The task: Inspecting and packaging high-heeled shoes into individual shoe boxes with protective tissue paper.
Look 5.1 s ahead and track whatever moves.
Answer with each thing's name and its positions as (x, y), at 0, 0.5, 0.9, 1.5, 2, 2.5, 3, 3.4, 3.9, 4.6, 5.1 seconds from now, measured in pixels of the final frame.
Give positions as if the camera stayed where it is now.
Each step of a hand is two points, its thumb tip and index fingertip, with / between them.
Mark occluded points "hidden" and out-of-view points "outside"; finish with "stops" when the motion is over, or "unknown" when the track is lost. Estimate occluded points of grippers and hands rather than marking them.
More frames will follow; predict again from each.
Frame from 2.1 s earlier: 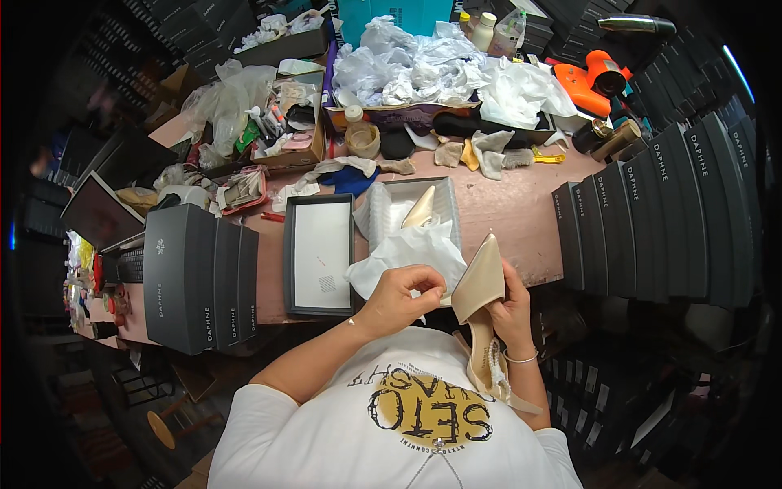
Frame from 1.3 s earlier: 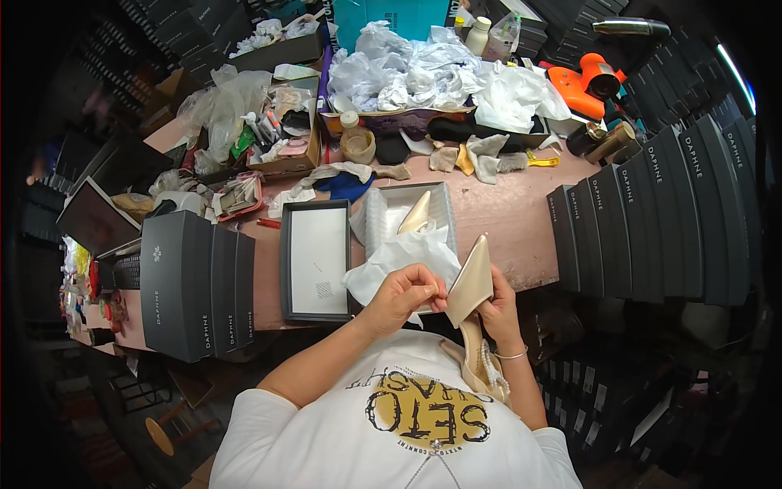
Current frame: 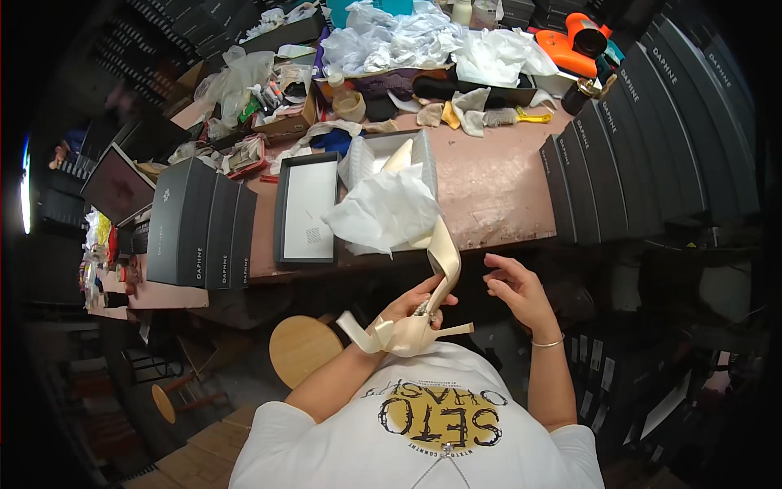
beige high-heeled shoe: (436, 287) (459, 322) (413, 285) (444, 163) (453, 164) (470, 183) (408, 178) (398, 180) (483, 180) (483, 189) (483, 189)
beige high-heeled shoe: (398, 161) (398, 161) (398, 161) (398, 161) (396, 172) (379, 161) (357, 187) (349, 188) (352, 186) (410, 192) (380, 217)
white tissue shoe bag: (382, 210) (382, 210) (382, 210) (304, 177) (296, 175) (296, 175) (296, 175) (296, 175) (296, 175) (314, 199) (317, 195)
left hand: (427, 297)/(447, 275) (448, 303)/(474, 289) (437, 280)/(449, 271) (276, 199)/(276, 186) (379, 200)/(398, 181) (383, 178)/(382, 167) (345, 167)/(366, 160) (338, 170)/(359, 165) (347, 206)/(353, 186) (313, 140)/(309, 152) (318, 144)/(313, 150)
right hand: (490, 282)/(488, 258) (501, 302)/(498, 277) (462, 287)/(454, 271) (452, 194)/(459, 183) (390, 220)/(398, 209) (470, 202)/(476, 189) (422, 163)/(401, 167) (412, 173)/(397, 173) (474, 170)/(484, 157) (430, 218)/(413, 200) (429, 227)/(388, 222)

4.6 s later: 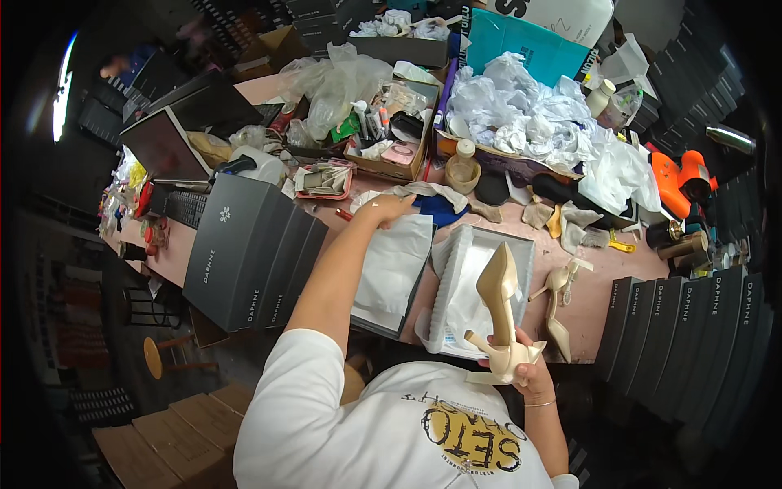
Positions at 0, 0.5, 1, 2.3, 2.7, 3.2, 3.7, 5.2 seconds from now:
beige high-heeled shoe: (502, 315) (477, 355) (397, 364) (470, 362) (470, 353) (463, 316) (579, 363) (482, 324)
white tissue shoe bag: (393, 263) (398, 261) (382, 296) (467, 362) (467, 356) (461, 309) (581, 364) (489, 320)
white tissue shoe bag: (469, 291) (469, 291) (469, 291) (469, 291) (469, 291) (469, 291) (469, 291) (457, 266)
left hand: (411, 197)/(399, 203) (415, 205)/(406, 205) (368, 336)/(363, 336) (455, 415)/(473, 415) (449, 424)/(467, 424) (422, 328)/(433, 320) (501, 304)/(503, 280) (439, 285)/(428, 283)
right hand: (519, 368)/(502, 323) (519, 388)/(477, 348) (448, 379)/(417, 349) (459, 385)/(460, 359) (478, 368)/(469, 345) (439, 358)/(448, 325) (579, 370)/(579, 349) (559, 348)/(574, 327)

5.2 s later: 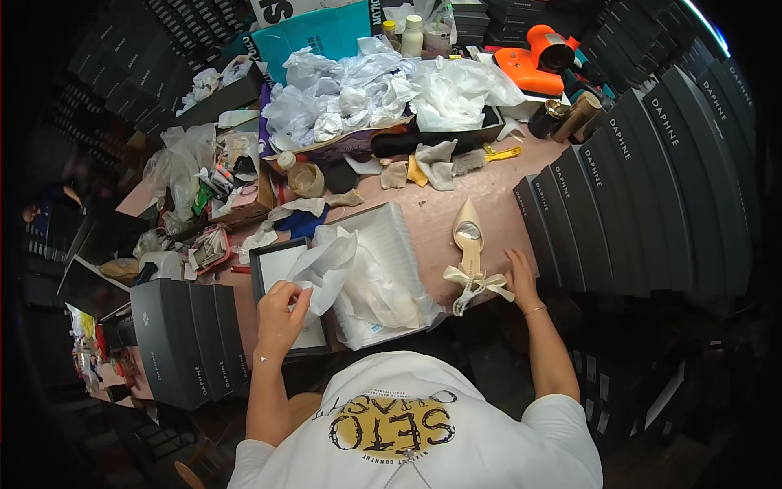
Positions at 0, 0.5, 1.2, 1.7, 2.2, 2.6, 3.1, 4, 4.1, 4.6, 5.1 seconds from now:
beige high-heeled shoe: (469, 253) (471, 244) (486, 270) (445, 272) (459, 294) (454, 266) (480, 247) (449, 241) (449, 241) (453, 239) (471, 232)
white tissue shoe bag: (324, 265) (330, 252) (341, 218) (369, 245) (410, 243) (444, 255) (481, 244) (449, 237) (449, 237) (455, 232) (470, 224)
white foam liner sheet: (389, 267) (389, 267) (389, 267) (389, 267) (389, 267) (389, 267) (389, 267) (341, 281) (355, 277) (367, 265) (342, 263)
left hand: (309, 291)/(301, 294) (320, 278)/(312, 280) (320, 255)/(328, 230) (347, 284)/(364, 247) (408, 312)/(431, 274) (445, 335)/(477, 310) (440, 362)/(463, 344) (371, 346)/(371, 323) (373, 353)/(377, 324) (394, 323)/(400, 295) (395, 276)/(392, 261)
right hand: (496, 280)/(499, 254) (473, 268)/(490, 248) (497, 284)/(493, 261) (483, 269)/(451, 263) (479, 300)/(456, 280) (466, 297)/(456, 275) (455, 277)/(456, 263) (379, 303)/(381, 291) (382, 303)/(378, 287) (484, 245)/(484, 242) (494, 208)/(495, 205)

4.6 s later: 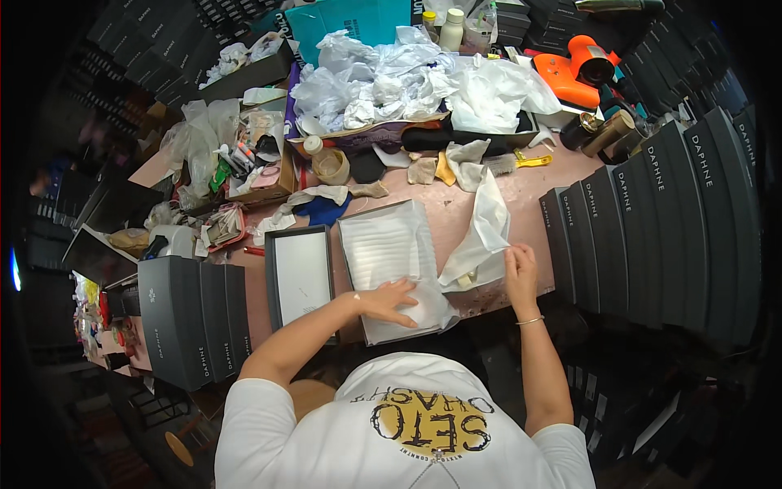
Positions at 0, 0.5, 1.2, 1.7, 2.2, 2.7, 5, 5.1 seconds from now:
beige high-heeled shoe: (477, 244) (497, 241) (389, 287) (397, 262) (394, 255) (365, 256) hidden hidden
white tissue shoe bag: (479, 238) (498, 234) (387, 287) (397, 260) (393, 251) (365, 253) hidden hidden
gray shoe box base: (391, 271) (391, 271) (391, 271) (391, 271) (391, 271) (391, 271) (751, 248) (752, 242)
white foam liner sheet: (391, 265) (371, 267) (371, 267) (371, 267) (442, 254) (370, 293) hidden hidden
left hand: (407, 322)/(415, 294) (413, 275)/(412, 259) (368, 264)/(353, 235) (423, 279)/(387, 256) (421, 269)/(409, 255) (345, 321)/(333, 313) (505, 367)/(523, 318) (464, 356)/(476, 304)
right hand: (506, 254)/(506, 251) (523, 220)/(523, 216) (408, 330)/(423, 277) (442, 286)/(438, 293) (452, 307)/(450, 300) (384, 279)/(390, 238) (712, 306)/(741, 316) (708, 304)/(739, 314)

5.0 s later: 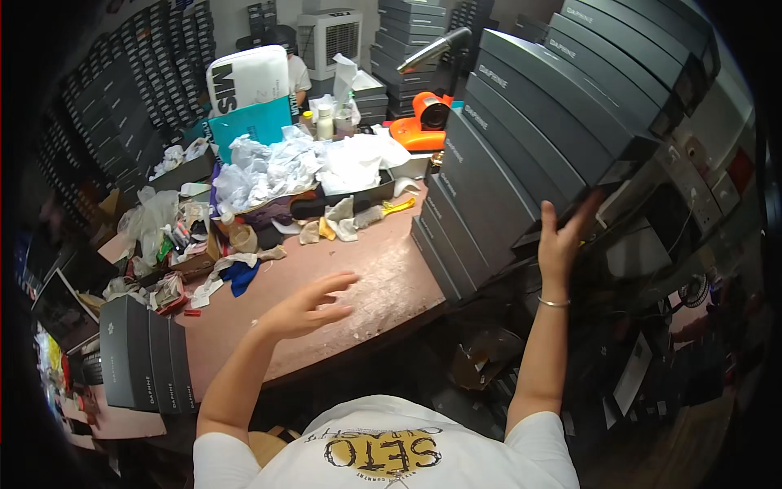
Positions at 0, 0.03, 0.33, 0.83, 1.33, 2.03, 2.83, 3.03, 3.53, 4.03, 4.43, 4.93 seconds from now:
gray shoe box lid: (122, 352) (122, 352) (122, 352) (149, 346) (303, 314) (221, 330) stops
gray shoe box base: (145, 353) (145, 353) (145, 353) (159, 362) (306, 321) (284, 297) stops
white foam liner sheet: hidden hidden hidden hidden hidden (256, 288) (235, 306) (240, 320) (200, 272) (200, 272) (200, 272) (222, 266)
tissue-wrapped shoe: hidden hidden hidden hidden hidden hidden (278, 298) (278, 298) (278, 298) (278, 298) (293, 310) (368, 255)
left hand: (349, 316)/(357, 281) (316, 315)/(320, 280) (93, 359)/(73, 356) (147, 383)/(152, 376) (290, 340)/(298, 340) (256, 348)/(253, 339) (312, 389)/(310, 383) (284, 406)/(275, 405) (283, 344)/(289, 342) (299, 332)/(308, 332) (301, 347)/(307, 344) (277, 351)/(280, 346)
right hand: (549, 207)/(599, 194) (543, 208)/(593, 195) (329, 328)/(326, 303) (228, 358)/(231, 350) (344, 323)/(355, 326) (344, 321)/(339, 310) (310, 299)/(297, 287) (316, 295)/(306, 280) (311, 330)/(307, 309) (313, 305)/(320, 301) (321, 343)/(321, 330) (378, 284)/(382, 277)

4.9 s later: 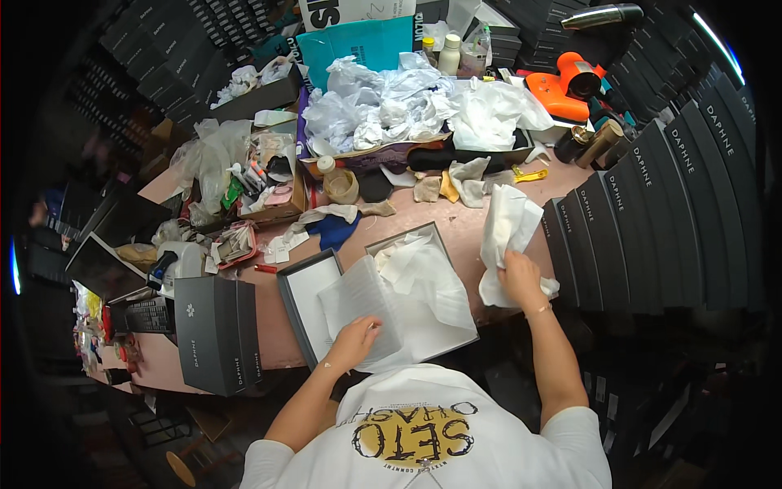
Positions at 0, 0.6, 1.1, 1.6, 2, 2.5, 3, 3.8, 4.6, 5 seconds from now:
gray shoe box base: (422, 291) (422, 291) (422, 291) (410, 285) (403, 284) (397, 285) (390, 287) stops
white foam liner sheet: (373, 306) (405, 294) (409, 290) (414, 281) (428, 281) (408, 291) stops
beige high-heeled shoe: (415, 269) (415, 269) (415, 269) (415, 269) (415, 269) (389, 273) (390, 293) (381, 290) (394, 354) (380, 341)
white tissue shoe bag: (415, 267) (415, 267) (415, 267) (415, 267) (415, 267) (391, 267) (389, 271) (387, 274) (388, 265) (388, 265)
left hand: (377, 333)/(379, 326) (419, 311)/(396, 299) (378, 354)/(378, 343) (401, 323)/(385, 301) (369, 305)/(389, 303) (387, 316)/(363, 295) (393, 282)/(411, 278) (336, 253)/(349, 244) (406, 288)/(436, 310) (352, 311)/(391, 301)
right hand: (501, 269)/(507, 262) (478, 267)/(475, 268) (442, 344)/(440, 339) (458, 299)/(463, 279) (448, 295)/(452, 283) (413, 284)/(417, 254) (419, 263)/(415, 263) (436, 305)/(439, 271) (434, 301)/(430, 276) (393, 311)/(383, 296)

